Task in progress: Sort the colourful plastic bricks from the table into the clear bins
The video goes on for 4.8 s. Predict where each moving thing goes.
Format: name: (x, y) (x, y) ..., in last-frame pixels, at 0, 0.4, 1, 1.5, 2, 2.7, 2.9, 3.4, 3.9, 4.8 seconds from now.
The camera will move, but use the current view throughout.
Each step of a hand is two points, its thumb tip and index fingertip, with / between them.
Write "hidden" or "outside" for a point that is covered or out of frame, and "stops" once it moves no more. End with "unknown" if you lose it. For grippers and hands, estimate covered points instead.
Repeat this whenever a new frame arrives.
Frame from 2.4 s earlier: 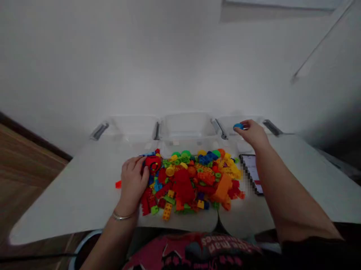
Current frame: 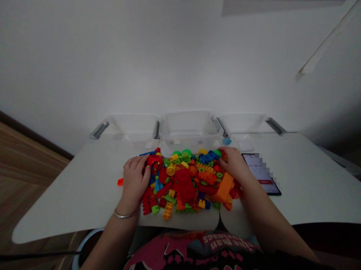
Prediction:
small green ball: (217, 153) (218, 153) (240, 146) (240, 132) (238, 152) stops
small orange ball: (223, 153) (223, 153) (223, 153) (223, 153) (223, 153) (223, 153) (223, 153) (223, 153) (230, 149) (248, 140)
left hand: (148, 165)/(150, 155) (149, 165)/(151, 155) (149, 166)/(151, 156) (149, 166)/(151, 156) (149, 166)/(150, 156) (148, 167)/(151, 157) (149, 167)/(151, 158) (143, 167)/(144, 166) (138, 170)/(145, 164) (135, 171)/(141, 163)
right hand: (220, 158)/(217, 150) (220, 158)/(216, 148) (235, 148)/(238, 139) (236, 133)/(237, 130) (234, 133)/(236, 133) (224, 158)/(220, 152) (223, 158)/(219, 151) (222, 159)/(219, 150) (221, 158)/(214, 149) (242, 144)/(251, 134)

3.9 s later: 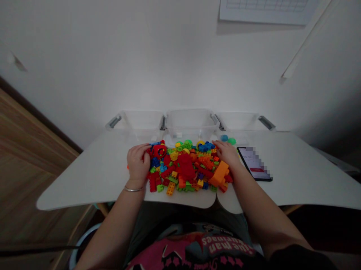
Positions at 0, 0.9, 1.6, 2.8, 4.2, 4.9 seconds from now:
small orange ball: (225, 141) (240, 129) (234, 127) (239, 142) stops
blue wheeled brick: (206, 147) (206, 147) (206, 147) (206, 147) (186, 154) (135, 117)
left hand: (146, 152)/(152, 148) (144, 153)/(149, 148) (146, 151)/(145, 143) (149, 152)/(151, 147) (186, 163)/(186, 147) (141, 121)/(124, 115)
right hand: (218, 149)/(212, 142) (234, 132)/(242, 124) (230, 130)/(234, 128) (211, 148)/(208, 144) (191, 158)/(186, 158) (228, 158)/(225, 152)

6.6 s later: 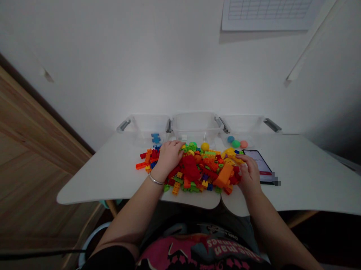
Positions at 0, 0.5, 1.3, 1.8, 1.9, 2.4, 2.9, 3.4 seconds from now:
lime green and orange brick piece: (184, 147) (183, 147) (182, 140) (139, 109) (145, 110) (159, 130) (163, 140) (163, 140)
left hand: (182, 151)/(185, 143) (184, 150)/(184, 146) (181, 146)/(179, 140) (143, 109)/(141, 108) (148, 112)/(144, 111) (160, 131)/(158, 131) (160, 126)/(158, 122) (183, 163)/(196, 160)

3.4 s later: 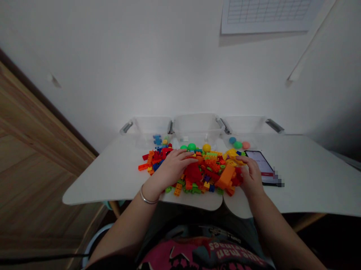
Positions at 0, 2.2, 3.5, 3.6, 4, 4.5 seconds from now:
large red plastic piece: (192, 172) hidden (153, 139) stops

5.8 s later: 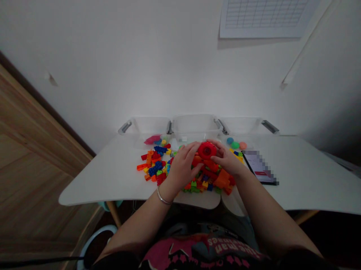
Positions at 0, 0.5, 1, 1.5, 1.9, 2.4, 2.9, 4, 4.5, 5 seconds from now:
red rattle ball: (207, 152) (239, 129) (237, 132) (236, 139) stops
flat red brick: (175, 172) (175, 172) (175, 172) (175, 172) (175, 172) (175, 172) hidden (155, 140) (151, 129) (158, 141)
left hand: (200, 162)/(199, 145) (169, 167)/(164, 155) (164, 165)/(164, 156) (164, 165)/(162, 156) (164, 166)/(162, 157) (165, 166)/(166, 160) (176, 166)/(175, 157) (154, 146)/(149, 143) (151, 129)/(149, 127) (153, 131)/(152, 133)
right hand: (209, 157)/(207, 141) (230, 133)/(237, 119) (230, 130)/(236, 132) (228, 131)/(233, 131) (238, 128)/(236, 125) (232, 163)/(228, 158) (239, 163)/(230, 161) (238, 162)/(232, 162) (237, 162)/(231, 162) (234, 162)/(228, 162)

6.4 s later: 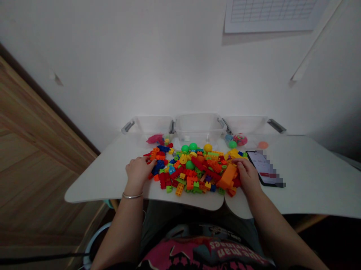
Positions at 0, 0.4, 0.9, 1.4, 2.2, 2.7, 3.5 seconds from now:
long orange brick: (153, 156) (154, 154) (151, 149) (148, 125) (147, 135) (147, 142) (147, 142)
left hand: (155, 160)/(149, 160) (156, 157)/(152, 158) (153, 154)/(150, 148) (148, 128)/(144, 124) (147, 127)/(146, 127) (157, 149)/(156, 146) (154, 155)/(153, 150)

